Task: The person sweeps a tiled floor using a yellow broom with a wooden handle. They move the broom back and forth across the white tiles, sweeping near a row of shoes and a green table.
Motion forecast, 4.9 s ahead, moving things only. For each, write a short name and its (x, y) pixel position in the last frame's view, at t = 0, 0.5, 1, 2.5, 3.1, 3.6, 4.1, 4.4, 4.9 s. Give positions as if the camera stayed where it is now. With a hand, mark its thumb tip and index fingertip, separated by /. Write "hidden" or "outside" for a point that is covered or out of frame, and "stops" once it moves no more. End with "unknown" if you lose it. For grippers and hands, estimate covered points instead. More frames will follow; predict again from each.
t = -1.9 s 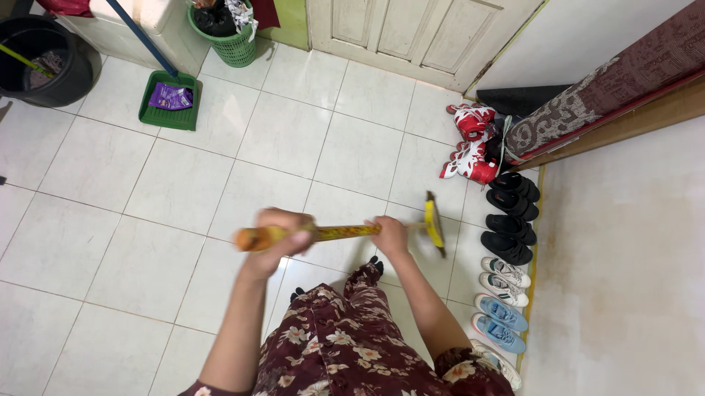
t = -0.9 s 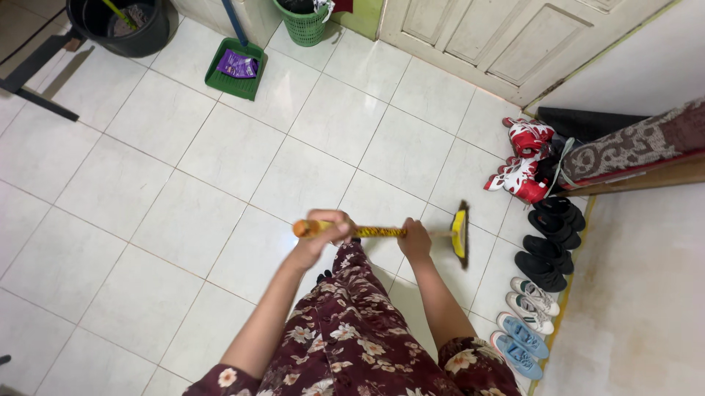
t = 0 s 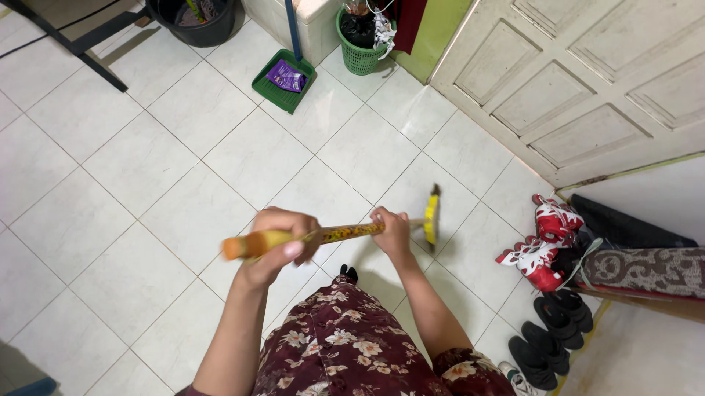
yellow broom: (361, 230) (324, 227) (257, 202) (190, 185) (157, 131) (117, 139) outside (96, 151) (31, 120)
left hand: (300, 250)/(286, 261) (275, 256)/(252, 255) (119, 183)/(134, 201) (47, 146)/(46, 169) outside/(5, 127) outside outside outside outside
right hand: (372, 217)/(373, 219) (328, 219)/(334, 225) (293, 200)/(298, 204) (240, 201)/(243, 201) (218, 146)/(223, 147) (186, 161)/(186, 159) (88, 113)/(99, 123) (170, 168)/(177, 175) (117, 130)/(128, 142)

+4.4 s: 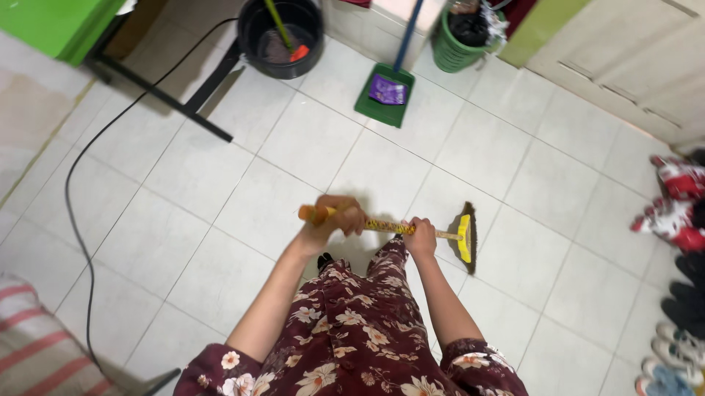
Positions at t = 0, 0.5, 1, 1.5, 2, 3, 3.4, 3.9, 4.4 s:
yellow broom: (394, 227) (388, 216) (440, 265) (455, 276) (477, 300) (399, 365) (399, 387) outside outside
left hand: (354, 212)/(344, 230) (380, 263)/(347, 254) (417, 246)/(403, 261) (485, 336)/(452, 327) (459, 312)/(437, 324) outside outside outside outside
right hand: (403, 220)/(409, 226) (383, 197)/(391, 207) (442, 264)/(444, 270) (430, 249)/(439, 256) (463, 282)/(470, 285) (402, 332)/(412, 337) (398, 329)/(409, 339) (442, 350)/(450, 360) (520, 368)/(526, 373)

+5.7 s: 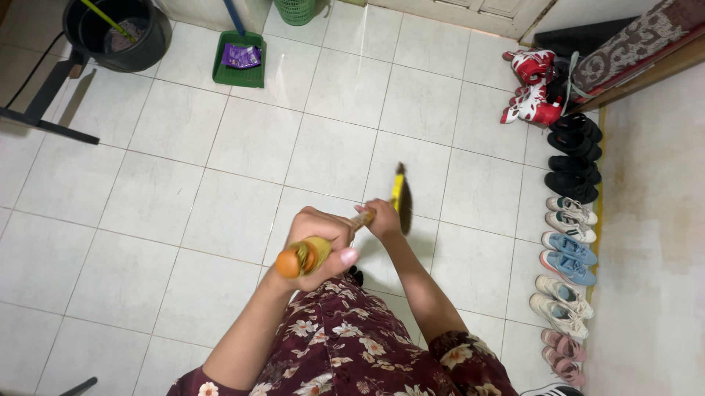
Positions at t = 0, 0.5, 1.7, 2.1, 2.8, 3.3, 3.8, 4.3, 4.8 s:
yellow broom: (361, 219) (400, 174) (369, 90) (333, 45) (371, 62) (277, 41) (282, 94) (194, 61) (239, 86)
left hand: (352, 249)/(318, 257) (372, 146)/(352, 161) (340, 59)/(321, 74) outside/(301, 3) (332, 11)/(328, 41) outside (213, 45)/(211, 66) (148, 29)/(131, 50) (151, 48)/(152, 72)
right hand: (356, 208)/(368, 217) (405, 186)/(410, 185) (385, 112)/(386, 106) (334, 85)/(337, 86) (382, 87)/(382, 86) (280, 74)/(300, 79) (312, 113)/(313, 111) (213, 85)/(233, 88) (275, 102)/(285, 105)

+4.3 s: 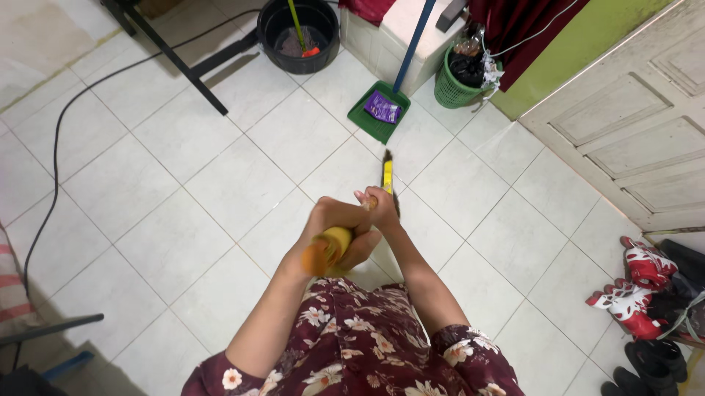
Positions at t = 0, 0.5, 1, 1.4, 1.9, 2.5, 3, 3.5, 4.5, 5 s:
yellow broom: (369, 205) (386, 221) (383, 218) (411, 188) (479, 199) (504, 151) (451, 141) (414, 108) (380, 51) (448, 60)
left hand: (373, 233)/(347, 246) (347, 198)/(334, 217) (375, 209)/(350, 217) (407, 188)/(383, 200) (508, 183)/(484, 190) (539, 127)/(512, 138) (486, 99)/(455, 107) (407, 64)/(384, 76) outside (413, 16)/(434, 21)
right hand: (358, 194)/(373, 205) (397, 223)/(405, 230) (378, 220)/(383, 214) (409, 181)/(418, 193) (465, 206)/(470, 210) (478, 155)/(486, 163) (433, 158)/(435, 159) (412, 132)/(417, 131) (373, 95)/(380, 85) (444, 44)/(446, 30)

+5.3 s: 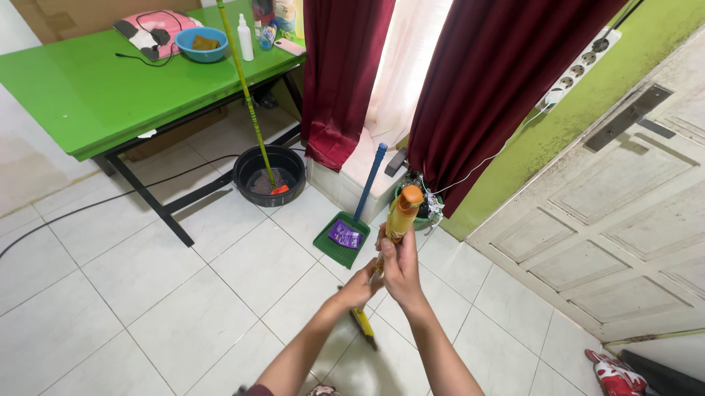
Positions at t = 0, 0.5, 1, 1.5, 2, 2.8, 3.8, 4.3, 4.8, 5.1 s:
yellow broom: (380, 262) (292, 302) (162, 363) (131, 351) (87, 307) (35, 314) (22, 314) (39, 318) (64, 300) (88, 299)
left hand: (386, 279)/(385, 262) (306, 310)/(303, 312) (190, 358)/(185, 359) (171, 346)/(164, 343) (128, 316)/(116, 311) (83, 325)/(80, 312) (76, 325)/(80, 308) (97, 330)/(100, 319) (101, 310)/(100, 302) (123, 308)/(120, 300)
right hand: (384, 240)/(386, 221) (294, 281)/(308, 262) (178, 370)/(191, 381) (106, 348)/(128, 371) (100, 293)/(110, 314) (15, 308)/(27, 331) outside outside (39, 317)/(49, 333) (73, 301)/(82, 324)

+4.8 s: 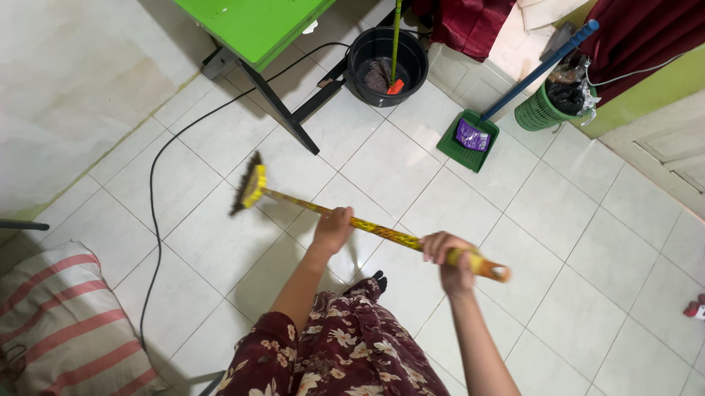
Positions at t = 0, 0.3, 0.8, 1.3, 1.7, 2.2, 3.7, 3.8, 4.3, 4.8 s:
yellow broom: (366, 225) (389, 224) (414, 216) (409, 208) (338, 178) (339, 184) (477, 231) (501, 228) (473, 163) (491, 147)
left hand: (353, 227)/(349, 220) (375, 225)/(370, 218) (401, 221)/(395, 208) (402, 216)/(394, 203) (337, 188)/(330, 177) (337, 196)/(336, 186) (453, 232)/(446, 221) (474, 231)/(468, 219) (449, 170)/(447, 161) (467, 164)/(464, 154)
right hand: (468, 258)/(441, 267) (486, 240)/(469, 257) (557, 242)/(523, 256) (531, 220)/(506, 236) (428, 192)/(418, 209) (402, 188)/(401, 213) (604, 253)/(595, 276) (635, 259)/(625, 282) (577, 190)/(567, 206) (610, 157)/(602, 175)

